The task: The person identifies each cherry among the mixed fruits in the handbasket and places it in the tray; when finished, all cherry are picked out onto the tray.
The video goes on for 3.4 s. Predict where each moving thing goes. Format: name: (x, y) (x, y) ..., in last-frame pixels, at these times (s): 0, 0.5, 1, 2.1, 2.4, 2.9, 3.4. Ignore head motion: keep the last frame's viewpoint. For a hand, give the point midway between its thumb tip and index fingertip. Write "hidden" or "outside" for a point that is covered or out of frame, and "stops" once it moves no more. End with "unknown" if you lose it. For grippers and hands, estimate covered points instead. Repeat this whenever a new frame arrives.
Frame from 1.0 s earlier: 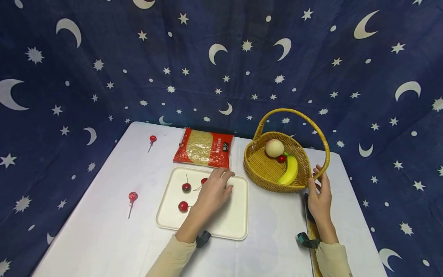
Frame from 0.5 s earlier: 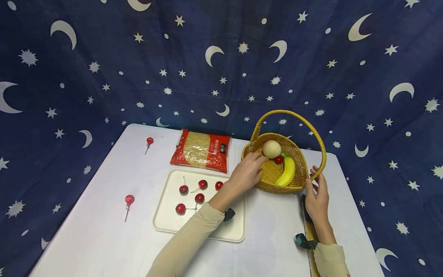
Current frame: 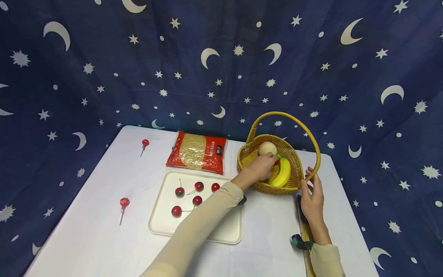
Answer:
red cherry: hidden hidden hidden (275, 160) (268, 156) (230, 170) (214, 201)
left hand: (276, 166) (280, 166) (279, 169) (281, 161) (275, 159) (237, 172) (220, 205)

